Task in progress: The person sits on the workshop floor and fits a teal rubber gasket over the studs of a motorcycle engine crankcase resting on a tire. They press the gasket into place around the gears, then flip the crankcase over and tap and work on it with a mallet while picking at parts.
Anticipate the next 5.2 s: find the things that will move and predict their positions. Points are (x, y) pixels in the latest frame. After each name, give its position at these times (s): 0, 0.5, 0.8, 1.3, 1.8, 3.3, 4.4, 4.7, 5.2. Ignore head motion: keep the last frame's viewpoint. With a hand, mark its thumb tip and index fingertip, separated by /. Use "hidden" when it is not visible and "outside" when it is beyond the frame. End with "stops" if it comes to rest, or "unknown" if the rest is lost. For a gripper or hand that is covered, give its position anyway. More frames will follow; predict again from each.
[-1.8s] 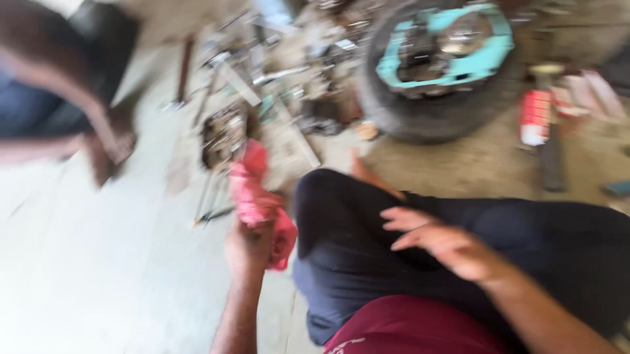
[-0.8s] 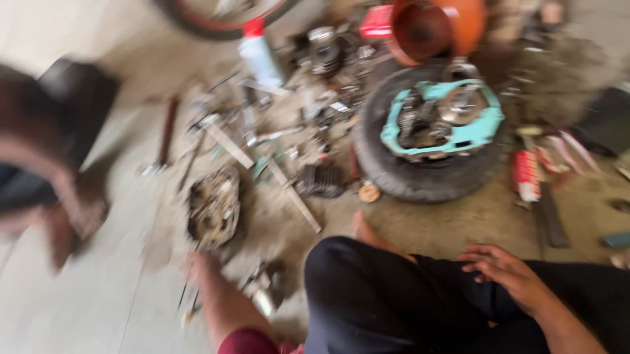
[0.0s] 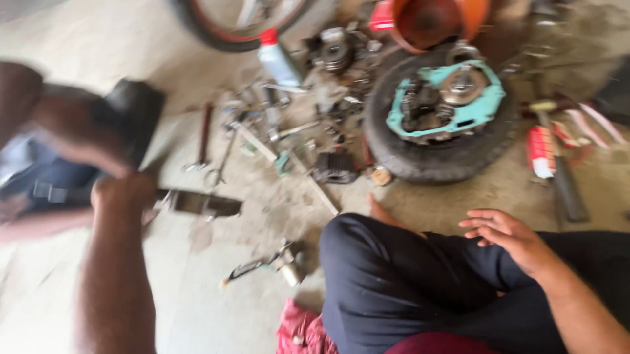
silver crankcase half with bearings: (200, 204) (342, 180) (425, 183) (463, 141) (427, 72) (464, 105) (459, 125) stops
left hand: (155, 203)/(150, 201) (324, 140)/(319, 127) (458, 110)/(485, 67) (369, 219)/(380, 192) (352, 108)/(322, 74) (394, 116)/(380, 90) (404, 126)/(392, 99) (403, 126)/(393, 101) (404, 129)/(395, 103)
right hand: (480, 230)/(466, 215) (340, 198)/(346, 139) (410, 167)/(421, 137) (551, 106)/(539, 97) (493, 37)/(493, 18) (505, 72)/(509, 54) (507, 104)/(521, 84) stops

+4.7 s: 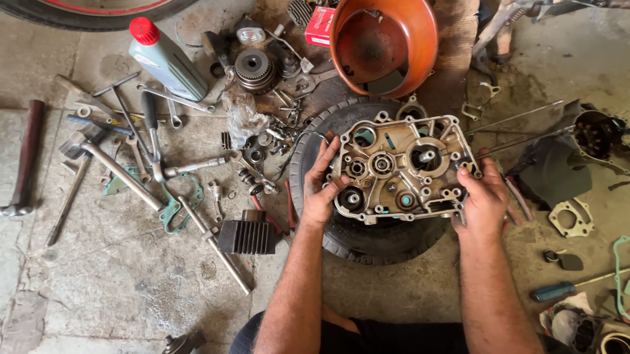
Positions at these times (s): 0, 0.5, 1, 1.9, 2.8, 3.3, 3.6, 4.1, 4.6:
red-headed mallet with black grip: hidden hidden hidden (495, 243) (555, 217) (444, 209) (439, 211) (434, 210) (429, 211)
left hand: (349, 180)/(337, 140) (349, 180)/(339, 142) (345, 183)/(344, 144) (344, 178)/(354, 153) (347, 181)/(348, 146) stops
right hand: (463, 170)/(474, 145) (461, 171)/(470, 148) (461, 167)/(477, 145) (488, 261)/(495, 252) (530, 303)/(584, 259) (450, 284)/(479, 240) (452, 281)/(481, 241) (452, 278)/(476, 239) (447, 276)/(467, 235)

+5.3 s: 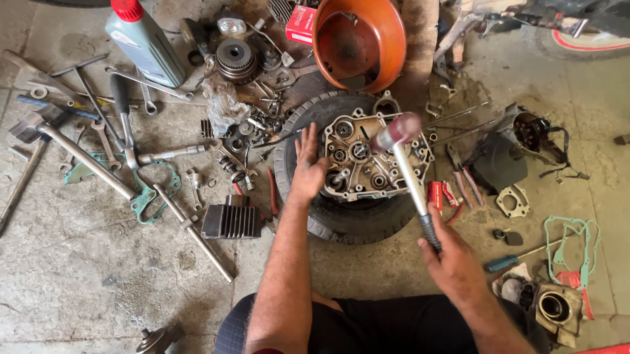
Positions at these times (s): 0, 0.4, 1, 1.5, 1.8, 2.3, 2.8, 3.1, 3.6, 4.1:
red-headed mallet with black grip: (411, 179) (406, 186) (406, 180) (412, 177) (430, 165) (420, 169) (408, 179) (432, 165) (414, 173) (405, 181)
left hand: (328, 159)/(314, 124) (327, 145)/(312, 146) (328, 145)/(318, 155) (326, 146)/(320, 153) (328, 145)/(323, 154) (327, 142)/(317, 152) (328, 146)/(317, 152) (327, 147)/(314, 146) (325, 147)/(319, 147) (327, 147)/(320, 146)
right hand: (418, 244)/(432, 205) (416, 244)/(427, 206) (417, 243)/(428, 205) (418, 240)/(430, 202) (426, 230)/(444, 193) (421, 236)/(436, 197) (415, 241)/(427, 200) (422, 232)/(447, 193) (416, 239)/(432, 200) (412, 240)/(423, 202)

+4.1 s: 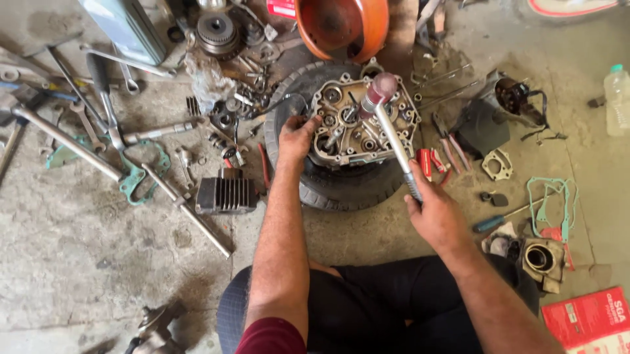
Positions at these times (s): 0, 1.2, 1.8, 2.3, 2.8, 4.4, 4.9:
silver crankcase half with bearings: (362, 120) (363, 119) (362, 120) (357, 116) (354, 112) (371, 114) (420, 134)
geared crankcase with teal gasket: (360, 164) (360, 164) (360, 164) (360, 164) (360, 164) (386, 145) (457, 176)
red-headed mallet with black grip: (396, 143) (409, 138) (411, 138) (537, 182) (464, 201) (427, 226) (427, 226)
left hand: (318, 117)/(310, 118) (319, 116)/(312, 118) (318, 117)/(312, 119) (310, 116)/(308, 115) (309, 111)/(305, 113) (302, 114)/(304, 118) (338, 140)/(356, 145)
right hand: (405, 200)/(414, 161) (404, 195)/(415, 157) (408, 194)/(417, 155) (495, 208)/(498, 195) (435, 202)/(432, 204) (499, 86)/(475, 63) unknown

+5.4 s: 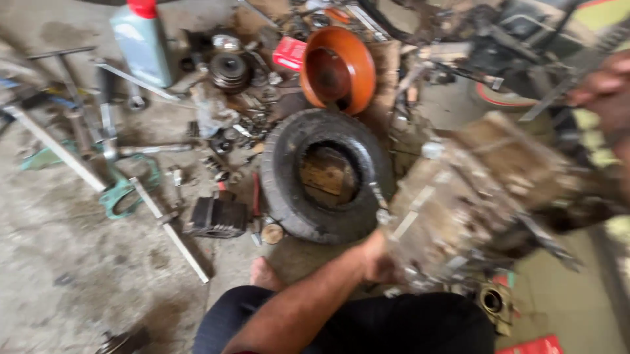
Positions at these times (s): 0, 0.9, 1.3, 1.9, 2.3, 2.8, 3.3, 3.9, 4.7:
silver crankcase half with bearings: (482, 211) (333, 183) (335, 183) (319, 188) (319, 188) (316, 190) hidden hidden hidden
geared crankcase with teal gasket: (472, 202) (376, 185) (371, 176) (356, 179) (356, 177) (355, 183) (364, 165) stops
left hand: (402, 210)/(435, 242) (355, 226)/(383, 239) (361, 217)/(387, 227) (359, 221)/(376, 225) (357, 223)/(371, 224) (351, 226)/(395, 224) (348, 172)/(307, 169) (336, 165)/(314, 162) (334, 187)/(314, 178)
right hand: (589, 73)/(590, 74) (364, 82)/(368, 84) (362, 84)/(366, 86) (330, 101)/(337, 102) (332, 110)/(340, 113) (331, 103)/(337, 112) (409, 148)/(408, 161) (390, 173)/(377, 170) (386, 165)/(374, 166)

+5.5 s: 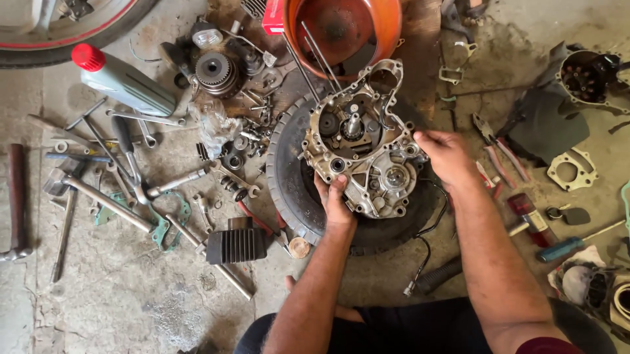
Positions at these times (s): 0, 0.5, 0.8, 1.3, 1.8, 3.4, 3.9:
geared crankcase with teal gasket: (364, 146) (365, 148) (370, 155) (366, 171) (358, 198) stops
left hand: (339, 181)/(320, 164) (346, 178)/(327, 158) (350, 178)/(330, 159) (352, 179)/(321, 173) (320, 233)/(295, 209) outside outside
right hand: (416, 138)/(413, 136) (415, 144)/(412, 136) (419, 142)/(416, 134) (485, 226)/(495, 207) (514, 260)/(522, 251) (559, 231)/(551, 192) (498, 342)/(509, 287)

